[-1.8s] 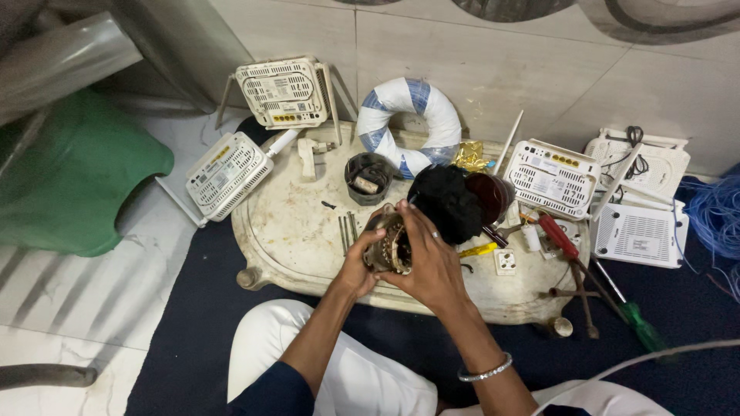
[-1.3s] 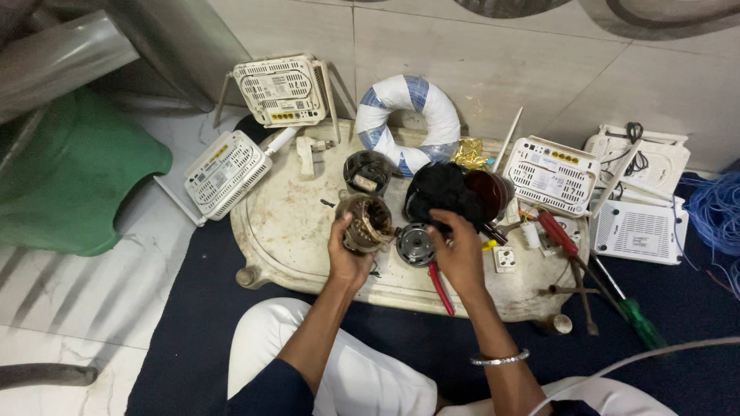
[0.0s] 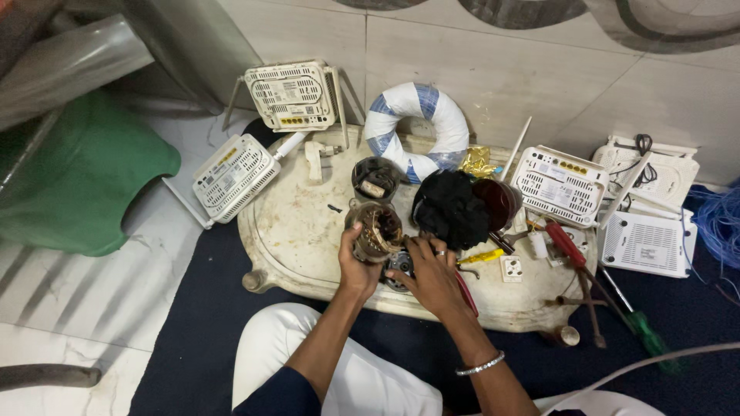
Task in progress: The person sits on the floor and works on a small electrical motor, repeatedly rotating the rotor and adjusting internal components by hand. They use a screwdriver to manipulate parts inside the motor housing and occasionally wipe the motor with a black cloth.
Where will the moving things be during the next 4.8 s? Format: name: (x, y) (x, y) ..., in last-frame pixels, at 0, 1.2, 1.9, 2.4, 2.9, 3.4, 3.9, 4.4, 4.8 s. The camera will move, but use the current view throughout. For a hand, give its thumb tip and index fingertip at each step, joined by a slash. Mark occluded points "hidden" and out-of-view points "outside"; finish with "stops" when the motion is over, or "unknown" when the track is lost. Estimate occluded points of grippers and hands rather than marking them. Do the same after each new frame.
electric motor body with copper windings: (375, 231) (378, 232) (380, 235) (383, 237) (382, 236) (360, 227) (363, 227) (372, 230) (377, 230)
round dark metal motor end cap: (400, 269) (401, 274) (401, 274) (401, 274) (401, 274) (397, 268) (411, 241) (422, 229) (424, 226)
left hand: (355, 225)/(375, 214) (361, 227)/(380, 214) (368, 228)/(371, 207) (372, 229)/(385, 214) (367, 229)/(384, 218) (345, 224)/(344, 205) (349, 221)/(349, 204) (365, 227)/(361, 201) (376, 231)/(367, 202)
right hand: (387, 275)/(408, 238) (403, 256)/(414, 233) (416, 237)/(414, 225) (405, 243)/(410, 226) (404, 241)/(412, 223) (385, 304)/(401, 242) (398, 259)/(411, 218) (451, 216)/(417, 215) (453, 218)/(428, 204)

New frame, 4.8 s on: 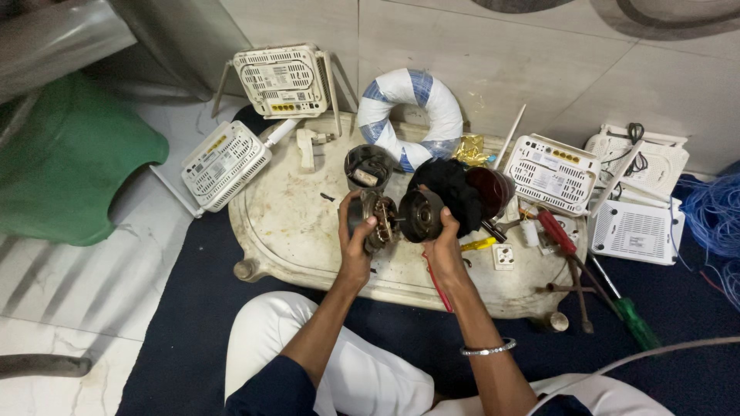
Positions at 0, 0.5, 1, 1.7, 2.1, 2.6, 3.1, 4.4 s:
round dark metal motor end cap: (420, 216) (410, 218) (396, 219) (398, 219) (399, 219) (419, 211) (418, 213) (395, 225)
left hand: (372, 221)/(362, 192) (374, 221)/(368, 192) (363, 216)/(359, 194) (364, 218)/(361, 192) (364, 219)/(359, 194) (361, 219)/(357, 193) (361, 218)/(357, 193) (355, 215)/(376, 203)
right hand: (449, 208)/(424, 195) (422, 217)/(416, 187) (391, 241)/(408, 193) (391, 241)/(412, 193) (389, 243)/(413, 194) (445, 209)/(424, 193) (438, 210)/(423, 187) (384, 252)/(403, 200)

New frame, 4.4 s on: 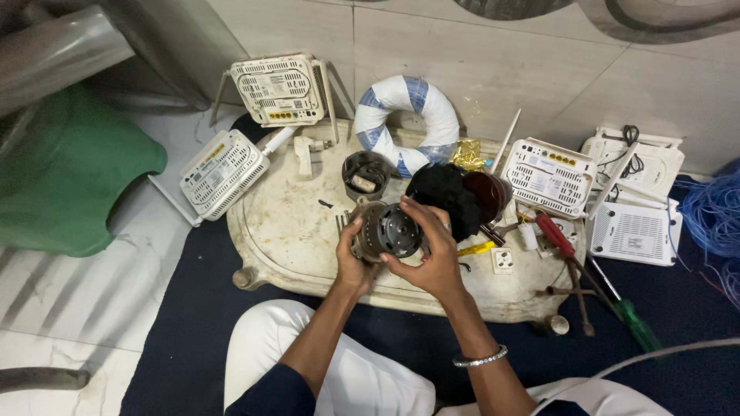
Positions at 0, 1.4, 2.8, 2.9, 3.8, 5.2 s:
round dark metal motor end cap: (395, 230) (389, 238) (384, 242) (383, 242) (388, 234) (391, 231)
right hand: (384, 257)/(403, 205) (380, 262)/(408, 210) (374, 269)/(403, 213) (372, 270)/(403, 211) (385, 265)/(390, 209) (390, 264)/(401, 207)

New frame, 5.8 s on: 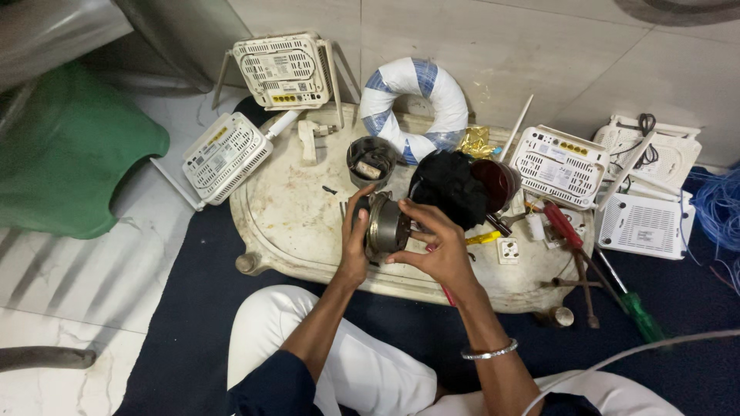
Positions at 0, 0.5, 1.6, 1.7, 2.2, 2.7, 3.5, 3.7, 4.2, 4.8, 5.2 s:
electric motor body with copper windings: (372, 224) (375, 222) (374, 221) (373, 221) (376, 225) (377, 214) (380, 214) (379, 214) (383, 214) (390, 214) (391, 214)
round dark metal motor end cap: (392, 226) (394, 223) (395, 223) (394, 224) (394, 230) (384, 214) (384, 217) (382, 217) (384, 218) (395, 219) (396, 220)
left hand: (362, 207)/(373, 186) (364, 207)/(374, 186) (354, 203)/(377, 186) (355, 203)/(376, 186) (353, 203)/(364, 188) (341, 195)/(382, 191) (343, 195)/(384, 195) (341, 199)/(376, 198) (350, 196)/(381, 198) (379, 203)/(383, 194) (377, 204)/(380, 193)
right hand: (387, 261)/(398, 202) (390, 256)/(402, 199) (390, 255)/(402, 200) (389, 257)/(399, 202) (385, 263)/(396, 205) (411, 215)/(411, 187) (414, 213)/(403, 214) (413, 216)/(403, 215) (416, 214)/(409, 207) (423, 211)/(416, 203) (424, 210)/(413, 211)

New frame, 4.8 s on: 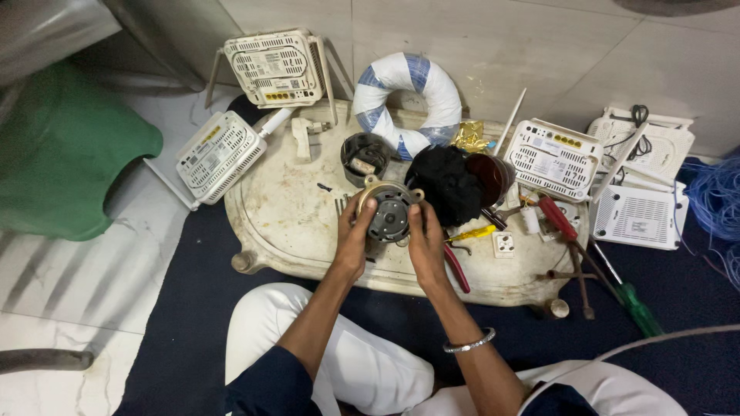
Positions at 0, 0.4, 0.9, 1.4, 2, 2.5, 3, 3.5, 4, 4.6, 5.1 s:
round dark metal motor end cap: (388, 216) (390, 217) (391, 217) (390, 215) (390, 217) (392, 218) (392, 219) (394, 220) (399, 220) stops
left hand: (372, 200)/(376, 192) (370, 202)/(374, 191) (367, 205)/(374, 192) (359, 210)/(371, 192) (363, 205)/(373, 192) (367, 215)/(374, 191) (369, 218)/(371, 189) (378, 228)/(374, 189) (402, 233)/(377, 186) (408, 236)/(381, 183) (412, 239)/(383, 181)
right hand: (416, 208)/(410, 200) (416, 207)/(407, 208) (415, 206)/(409, 214) (421, 206)/(411, 209) (414, 205)/(407, 204) (413, 208)/(408, 200) (413, 210)/(408, 199) (420, 208)/(412, 197) (428, 203)/(415, 200) (434, 204)/(417, 197) (437, 200)/(413, 195)

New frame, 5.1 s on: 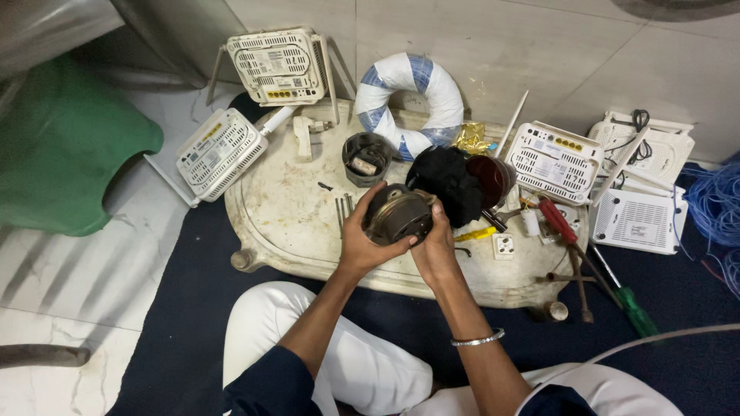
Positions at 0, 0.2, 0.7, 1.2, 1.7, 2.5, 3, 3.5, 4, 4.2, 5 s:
round dark metal motor end cap: (406, 221) (406, 221) (401, 221) (400, 221) (400, 219) (400, 217) (398, 218) (396, 216) stops
left hand: (414, 240)/(385, 182) (413, 239)/(379, 179) (405, 230)/(372, 179) (409, 238)/(381, 184) (385, 211)/(378, 188) (387, 215)/(378, 187) (388, 214)/(376, 189) (385, 210)/(377, 187) stops
right hand: (439, 200)/(415, 196) (434, 203)/(415, 195) (431, 202)/(430, 180) (432, 199)/(418, 181) (431, 197)/(407, 186) (425, 199)/(409, 187) (428, 199)/(408, 188) (434, 196)/(406, 184) (409, 206)/(407, 183) stops

